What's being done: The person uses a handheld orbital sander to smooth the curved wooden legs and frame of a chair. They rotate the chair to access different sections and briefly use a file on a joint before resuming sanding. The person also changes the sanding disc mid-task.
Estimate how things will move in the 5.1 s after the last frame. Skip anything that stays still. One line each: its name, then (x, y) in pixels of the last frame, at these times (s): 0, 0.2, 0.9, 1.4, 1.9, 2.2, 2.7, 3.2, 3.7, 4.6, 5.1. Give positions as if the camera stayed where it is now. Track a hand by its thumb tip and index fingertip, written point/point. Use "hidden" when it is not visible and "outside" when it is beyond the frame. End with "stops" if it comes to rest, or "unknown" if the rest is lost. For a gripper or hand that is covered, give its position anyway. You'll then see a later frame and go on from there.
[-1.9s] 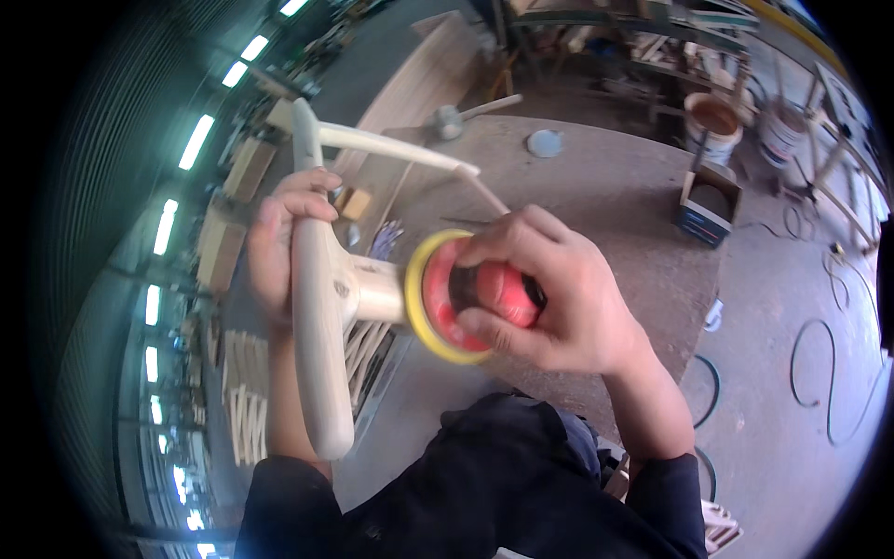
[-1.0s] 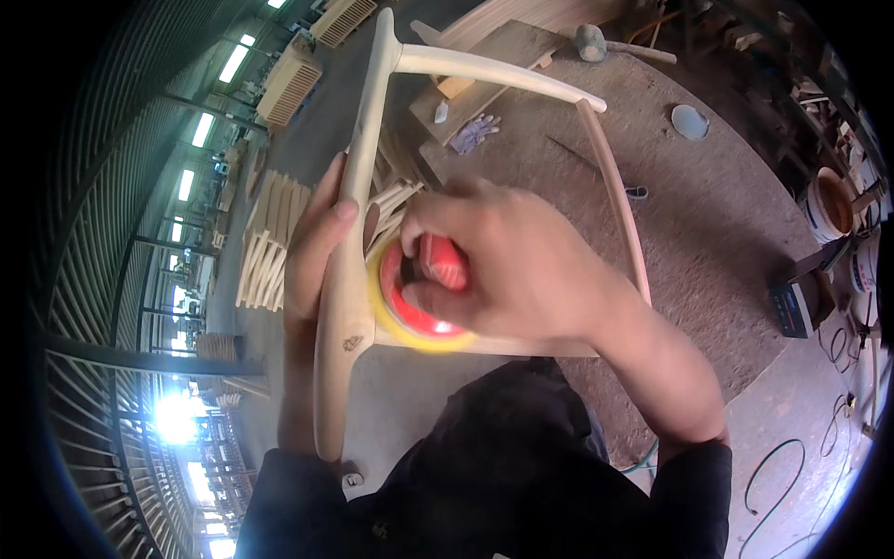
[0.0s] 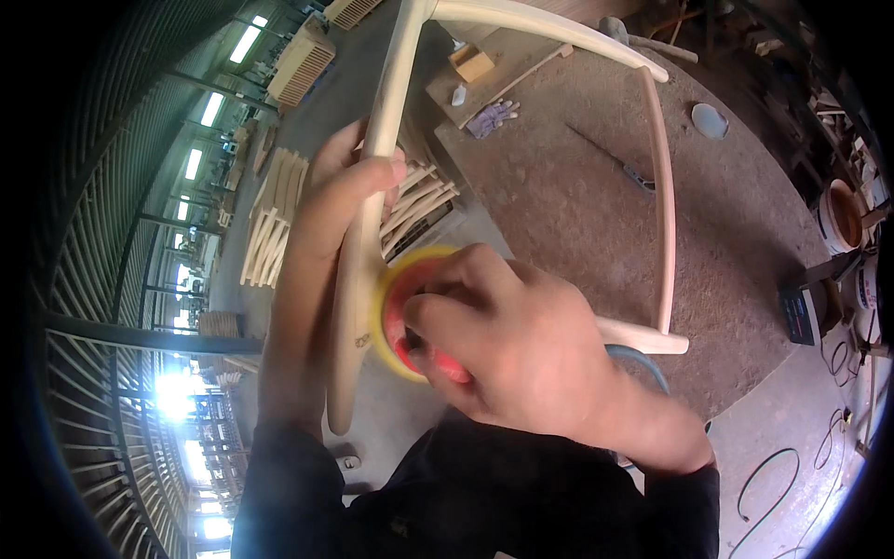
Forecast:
red and yellow orbital sander: (419, 316) (436, 302) (344, 348) (338, 358) (327, 438) (450, 361) (452, 303) (454, 300) (506, 314) (701, 384) (694, 404)
wooden chair back frame: (383, 133) (389, 123) (397, 106) (393, 114) (391, 120) (402, 104) (418, 84) (420, 80) (418, 101) (420, 8) (435, 8)
left hand: (397, 166)/(401, 145) (403, 160)/(406, 137) (395, 152)/(421, 101) (371, 164)/(407, 104) (375, 159)/(408, 99) (397, 135)/(429, 89) (421, 110)/(452, 57) (430, 110)/(453, 45) (423, 168)/(443, 42) (385, 206)/(413, 80) (400, 202)/(421, 123)
right hand: (449, 349)/(436, 322) (454, 336)/(447, 299) (353, 396)/(356, 366) (346, 404)/(360, 382) (350, 461)/(343, 417) (457, 396)/(468, 377) (456, 349)/(448, 329) (465, 345)/(458, 324) (512, 320)/(536, 271) (691, 390)/(721, 383) (692, 400)/(712, 400)

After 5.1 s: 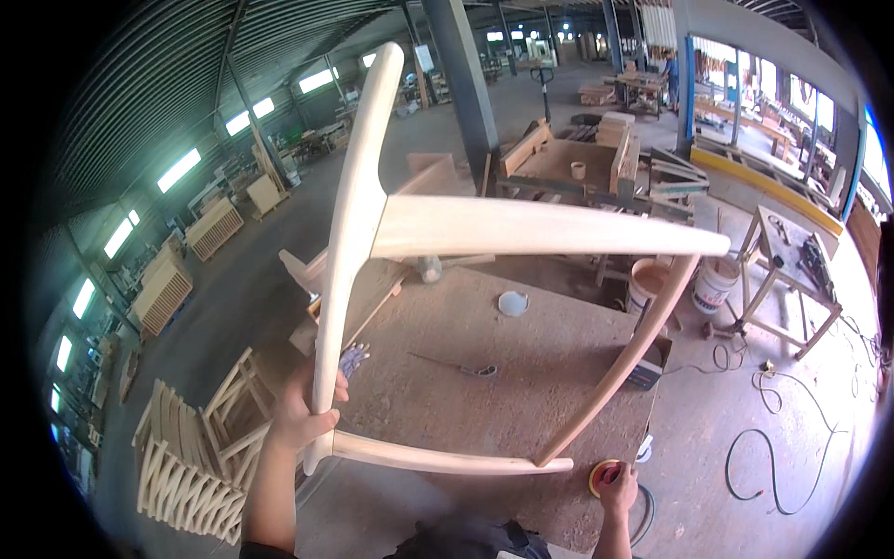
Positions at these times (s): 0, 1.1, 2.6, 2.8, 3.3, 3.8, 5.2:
wooden chair back frame: (338, 286) (336, 360) outside outside outside stops
left hand: (335, 416)/(338, 364) (332, 441)/(364, 408) outside outside outside outside outside
right hand: (604, 480)/(620, 467) outside outside outside outside outside outside

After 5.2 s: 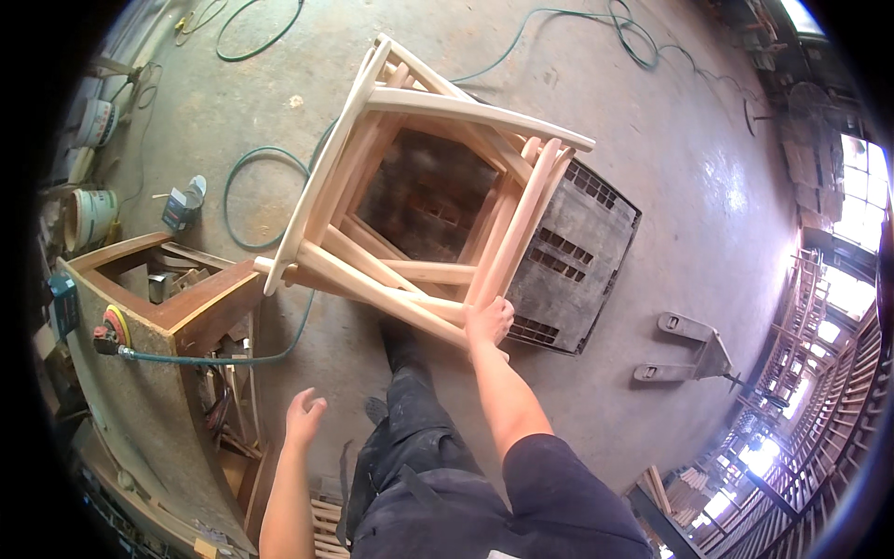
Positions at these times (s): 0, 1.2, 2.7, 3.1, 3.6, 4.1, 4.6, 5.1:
wooden chair back frame: (319, 170) (312, 158) (331, 166) (332, 165) (334, 172) (334, 183) (326, 183) (331, 173)
left hand: (321, 403)/(311, 390) (264, 264)/(253, 261) (320, 403)/(310, 396) (335, 402)/(322, 392) (260, 263)/(259, 263) (278, 286)/(279, 283) (263, 285)/(270, 292) (327, 412)/(330, 407)
right hand: (470, 308)/(499, 299) (496, 270)/(500, 275) (471, 310)/(499, 301) (481, 301)/(513, 298) (537, 253)/(519, 255) (546, 250)/(527, 259) (534, 258)/(529, 265) (503, 329)/(519, 323)

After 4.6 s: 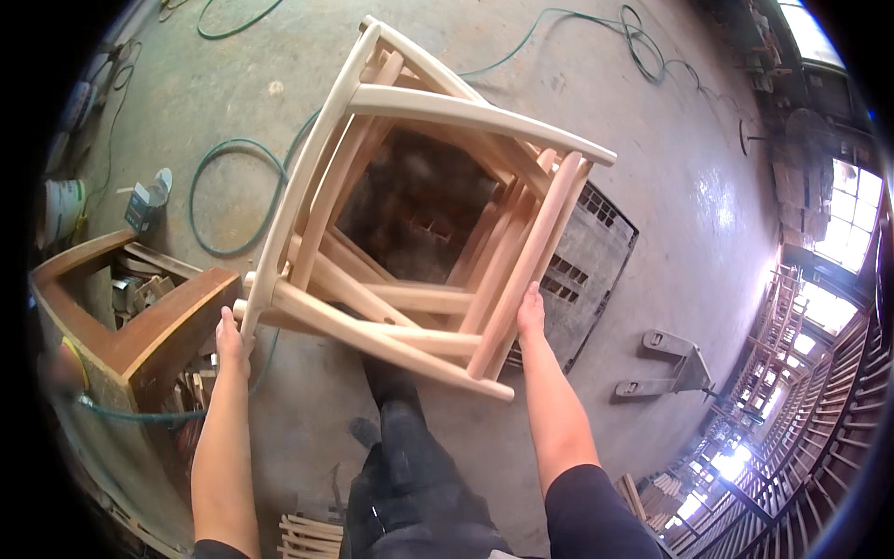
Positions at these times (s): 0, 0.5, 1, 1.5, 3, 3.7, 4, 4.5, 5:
left hand: (226, 306)/(235, 311) (305, 447)/(307, 439) (360, 532)/(364, 529) (405, 537)/(410, 532) outside outside outside unknown
right hand: (533, 281)/(525, 286) (497, 359)/(513, 351) (468, 419)/(472, 409) (403, 422)/(403, 419) outside outside outside outside outside

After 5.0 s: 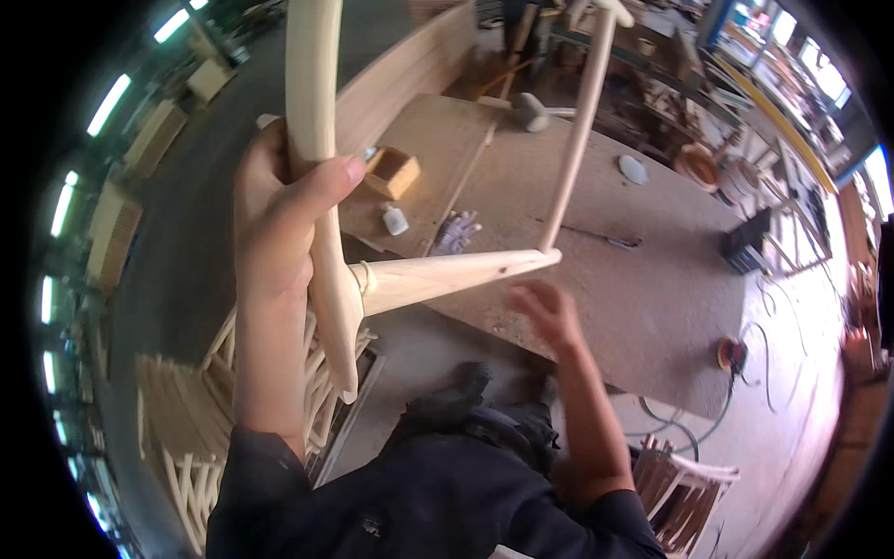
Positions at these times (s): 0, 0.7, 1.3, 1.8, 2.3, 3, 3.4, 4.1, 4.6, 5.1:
wooden chair back frame: (311, 98) (313, 79) (347, 65) (361, 87) (351, 69) (294, 36) (310, 53) (388, 35) outside (685, 99)
narrow hand saw with grey handle: (598, 236) (598, 236) (521, 233) (532, 249) (568, 288) (640, 258) (695, 251) (535, 195) (549, 212) (549, 212)
left hand: (356, 159)/(336, 120) (471, 34)/(417, 25) (543, 10)/(482, 12) (588, 10)/(515, 1) outside (528, 45)/(456, 9) (579, 102)/(515, 20) (641, 71)/outside (611, 82)/(564, 15) (727, 163)/(715, 99)
right hand: (518, 291)/(515, 289) (619, 260)/(617, 248) (613, 308)/(579, 248) (624, 342)/(591, 261) (625, 397)/(595, 325) (638, 296)/(628, 291) (669, 299)/(660, 277) (519, 196)/(519, 196) (703, 341)/(726, 328) (717, 347)/(731, 341)

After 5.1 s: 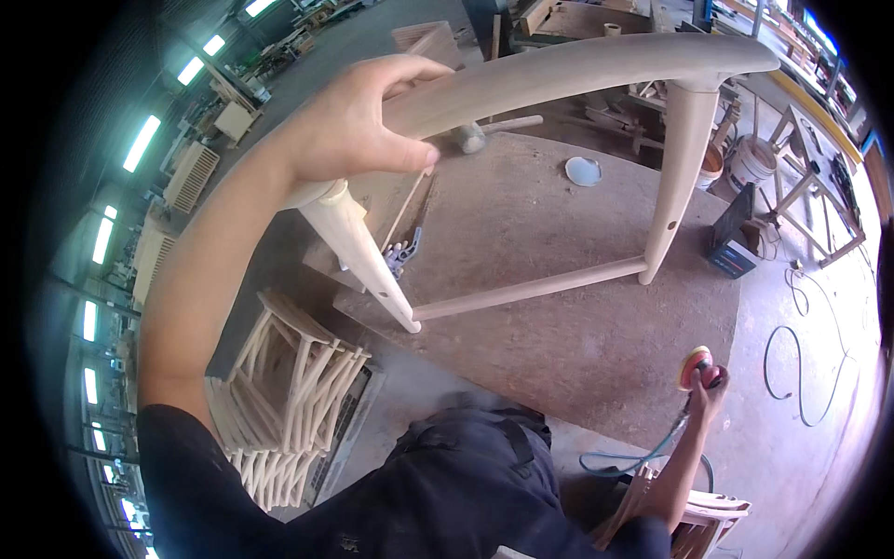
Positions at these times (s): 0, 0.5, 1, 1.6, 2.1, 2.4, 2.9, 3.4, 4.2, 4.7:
red and yellow orbital sander: (700, 370) (468, 223) (386, 201) (374, 208) (356, 212) (347, 211) (338, 191) (381, 251) (443, 248) (335, 209)
wooden chair back frame: (538, 77) (497, 86) (476, 103) (449, 110) (459, 87) (466, 78) (451, 77) (469, 61) (465, 75) (451, 84)
left hand: (434, 160)/(456, 76) (320, 174)/(305, 162) (333, 215)/(305, 160) (318, 166)/(302, 160) (318, 142)/(302, 146) (321, 130)/(309, 136) (328, 121)/(312, 131) (328, 110)/(315, 115) (332, 144)/(321, 130) (329, 123)/(322, 113)
right hand: (697, 366)/(718, 357) (475, 214)/(489, 184) (402, 187)/(405, 158) (391, 207)/(414, 175) (366, 233)/(399, 201) (354, 235)/(372, 218) (357, 212)/(370, 190) (395, 266)/(414, 219) (494, 226)/(494, 199) (366, 224)/(370, 208)

